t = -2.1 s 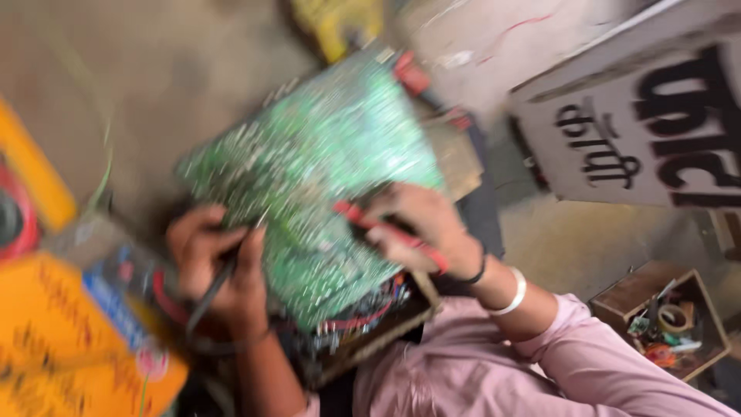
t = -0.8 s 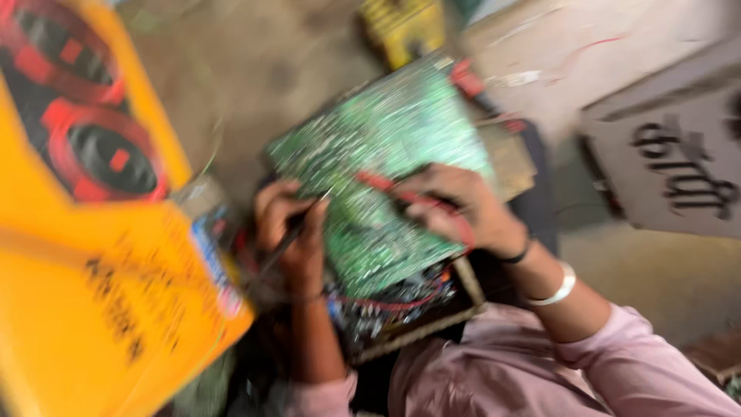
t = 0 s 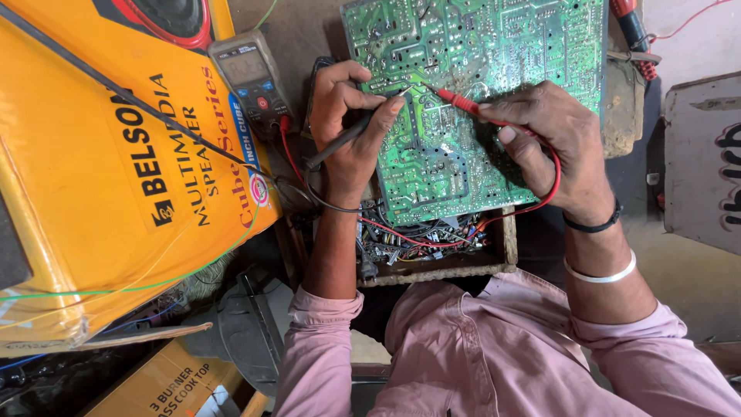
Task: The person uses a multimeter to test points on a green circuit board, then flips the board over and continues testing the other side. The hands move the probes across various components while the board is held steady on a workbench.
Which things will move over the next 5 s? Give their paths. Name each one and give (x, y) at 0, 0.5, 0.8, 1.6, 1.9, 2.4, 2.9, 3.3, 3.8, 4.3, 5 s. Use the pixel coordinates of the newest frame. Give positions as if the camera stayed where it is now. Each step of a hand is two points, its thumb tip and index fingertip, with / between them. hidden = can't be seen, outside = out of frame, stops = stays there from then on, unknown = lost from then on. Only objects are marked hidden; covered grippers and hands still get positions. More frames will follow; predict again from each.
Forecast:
large green and beige circuit board: (475, 98) (475, 98) (475, 98) (475, 98) (475, 98) (475, 98) (475, 98) (475, 98) (475, 98) (475, 98) (484, 85)
red multimeter probe: (475, 108) (508, 128) (503, 129) (510, 119) (511, 106) (511, 105) (520, 81) (516, 78) (515, 80) (518, 85) (691, 94)
black multimeter probe: (347, 136) (339, 139) (342, 138) (346, 139) (346, 139) (346, 138) (347, 139) (347, 139) (348, 141) (349, 143) (292, 165)
left hand: (404, 101)/(374, 109) (402, 115)/(379, 117) (407, 113)/(382, 116) (412, 112)/(384, 118) (412, 110)/(383, 118) (410, 111)/(382, 118) (412, 112)/(382, 117) (413, 114)/(383, 119) (413, 114)/(382, 122) (414, 117)/(384, 123) (286, 140)/(308, 116)
right hand: (504, 130)/(493, 118) (528, 133)/(529, 125) (521, 135)/(522, 126) (528, 126)/(531, 121) (525, 115)/(534, 110) (525, 116)/(533, 111) (530, 103)/(536, 87) (521, 102)/(529, 88) (522, 106)/(530, 85) (521, 110)/(530, 87) (644, 121)/(660, 117)

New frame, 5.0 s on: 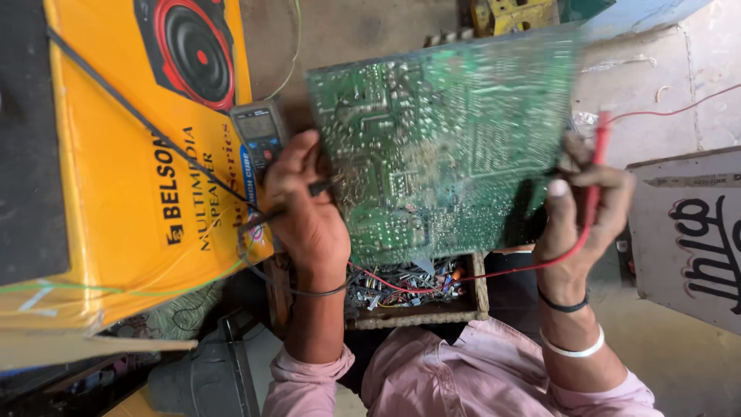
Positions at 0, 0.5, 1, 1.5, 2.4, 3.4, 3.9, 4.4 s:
large green and beige circuit board: (446, 148) (459, 244) (422, 198) (426, 191) (419, 180) (418, 193) (407, 187) (410, 184)
red multimeter probe: (599, 162) (566, 219) (506, 211) (503, 226) (628, 111) (551, 277) (379, 324) (384, 314)
black multimeter probe: (289, 203) (305, 247) (305, 230) (305, 243) (310, 245) (298, 250) (305, 243) (319, 247)
left hand: (287, 183)/(305, 165) (256, 219)/(302, 238) (285, 220)/(315, 221) (290, 243)/(324, 233) (302, 247)/(331, 238) (295, 244)/(328, 242) (299, 248)/(326, 237) (300, 248)/(322, 240)
right hand: (567, 181)/(581, 178) (587, 296)/(552, 257) (507, 267)/(495, 236) (478, 277)/(485, 250) (586, 152)/(613, 128) (516, 290)/(511, 286) (419, 349)/(383, 326) (631, 148)/(636, 127)

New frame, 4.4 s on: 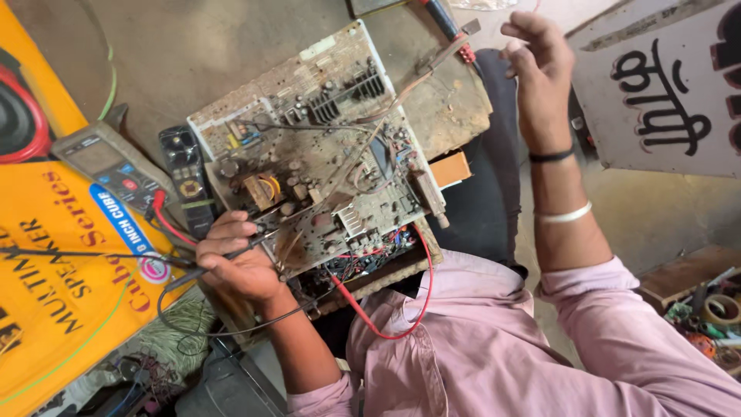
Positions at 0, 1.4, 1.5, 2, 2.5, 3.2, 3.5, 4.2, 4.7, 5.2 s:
large green and beige circuit board: (315, 156) (296, 166) (296, 169) (287, 168) (288, 158) (296, 159) (300, 166) (292, 162) (293, 163) (300, 156)
black multimeter probe: (229, 256) (202, 261) (200, 261) (200, 259) (209, 259) (216, 252) (216, 253) (213, 256) (210, 255) (208, 253)
small wired socket board: (463, 35) (350, 143) (314, 166) hidden hidden hidden hidden hidden hidden hidden
left hand: (204, 266)/(234, 247) (197, 254)/(234, 239) (196, 254)/(232, 240) (195, 255)/(234, 239) (201, 256)/(247, 240) (208, 255)/(256, 238) (209, 256)/(259, 236) (210, 254)/(254, 231) (208, 255)/(251, 234) (202, 256)/(247, 233)
right hand: (509, 40)/(507, 15) (378, 134)/(379, 99) (328, 139)/(319, 106) (369, 149)/(374, 133) (394, 182)/(391, 175) (409, 174)/(405, 172) (427, 169)/(415, 166) (409, 208)/(376, 159) (420, 209)/(386, 165) (388, 238)/(402, 215)

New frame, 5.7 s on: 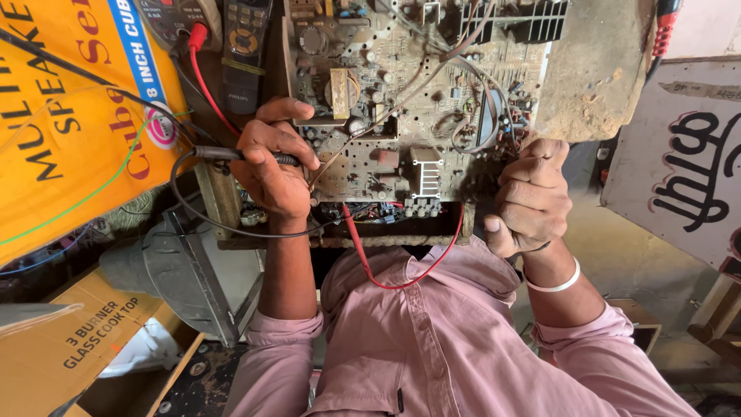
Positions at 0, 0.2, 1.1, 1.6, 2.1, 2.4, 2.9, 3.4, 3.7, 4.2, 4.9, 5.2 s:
large green and beige circuit board: (415, 87) (416, 88) (417, 105) (417, 97) (415, 94) (414, 96) (414, 95) (422, 92) (425, 88) (408, 88) (405, 81) (412, 109)
black multimeter probe: (243, 155) (243, 155) (250, 162) (256, 163) (252, 167) (254, 168) (270, 166) (313, 175) (351, 151) (242, 154) (252, 150) (251, 162)
left hand: (245, 158)/(294, 148) (246, 159)/(296, 148) (251, 164)/(301, 156) (252, 162)/(302, 159) (236, 176)/(297, 155) (244, 177)/(300, 150) (269, 169)/(319, 153) (351, 161)/(336, 165) (370, 140)/(356, 145) (246, 158)/(295, 156) (263, 156)/(303, 151) (276, 164)/(310, 155)
right hand: (482, 213)/(504, 211) (482, 213)/(503, 211) (482, 219)/(496, 216) (483, 216)/(495, 214) (479, 214)/(493, 213) (479, 213)/(494, 212) (481, 212)/(496, 211) (480, 213)/(494, 211) (480, 214)/(495, 211) (468, 215)/(491, 212) (544, 189)/(552, 179) (478, 307)/(491, 306)

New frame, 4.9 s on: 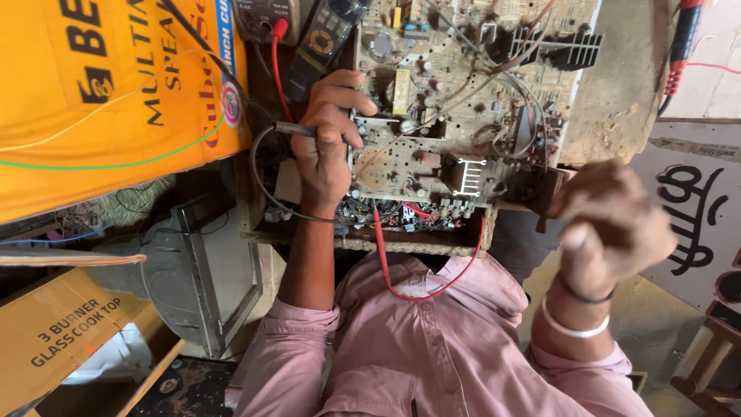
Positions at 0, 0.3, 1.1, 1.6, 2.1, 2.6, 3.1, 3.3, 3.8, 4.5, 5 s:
large green and beige circuit board: (465, 87) (466, 114) (447, 121) (445, 125) (451, 114) (456, 112) (457, 112) (459, 112) (459, 113) (461, 105) (471, 99)
red multimeter probe: (380, 241) (380, 241) (380, 259) (483, 219) (439, 193) (435, 193) (436, 191) (438, 192) (438, 189) (484, 233) (497, 235)
left hand: (328, 136)/(353, 142) (336, 147)/(357, 148) (328, 150)/(354, 150) (336, 151)/(361, 151) (325, 146)/(353, 154) (328, 142)/(355, 152) (334, 143)/(351, 157) (340, 145)/(354, 156) (339, 144)/(354, 157) (340, 136)/(355, 152) (343, 132)/(353, 150)
right hand: (579, 200)/(585, 194) (509, 306)/(523, 305) (398, 272)/(371, 254) (496, 250)/(470, 214) (422, 189)/(419, 179) (426, 193)/(415, 180) (428, 191)/(417, 179) (428, 192)/(418, 179) (424, 186)/(420, 176) (471, 224)/(475, 215) (486, 228)/(481, 224)

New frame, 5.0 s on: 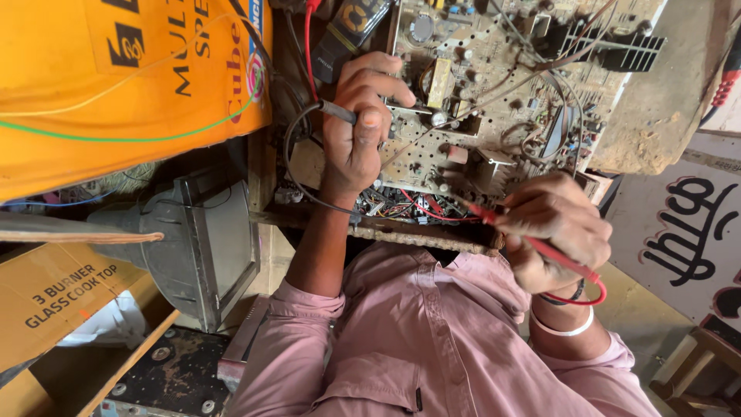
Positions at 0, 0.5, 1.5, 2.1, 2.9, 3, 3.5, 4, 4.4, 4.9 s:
red multimeter probe: (521, 234) (485, 252) (445, 243) (461, 221) (460, 229) (461, 227) (465, 219) (474, 209) stops
right hand: (510, 225)/(504, 221) (470, 242)/(471, 237) (432, 241)/(430, 222) (467, 234)/(453, 212) (452, 228)/(449, 204) (451, 225)/(449, 201) (456, 218)/(450, 193) (469, 207)/(457, 192) stops

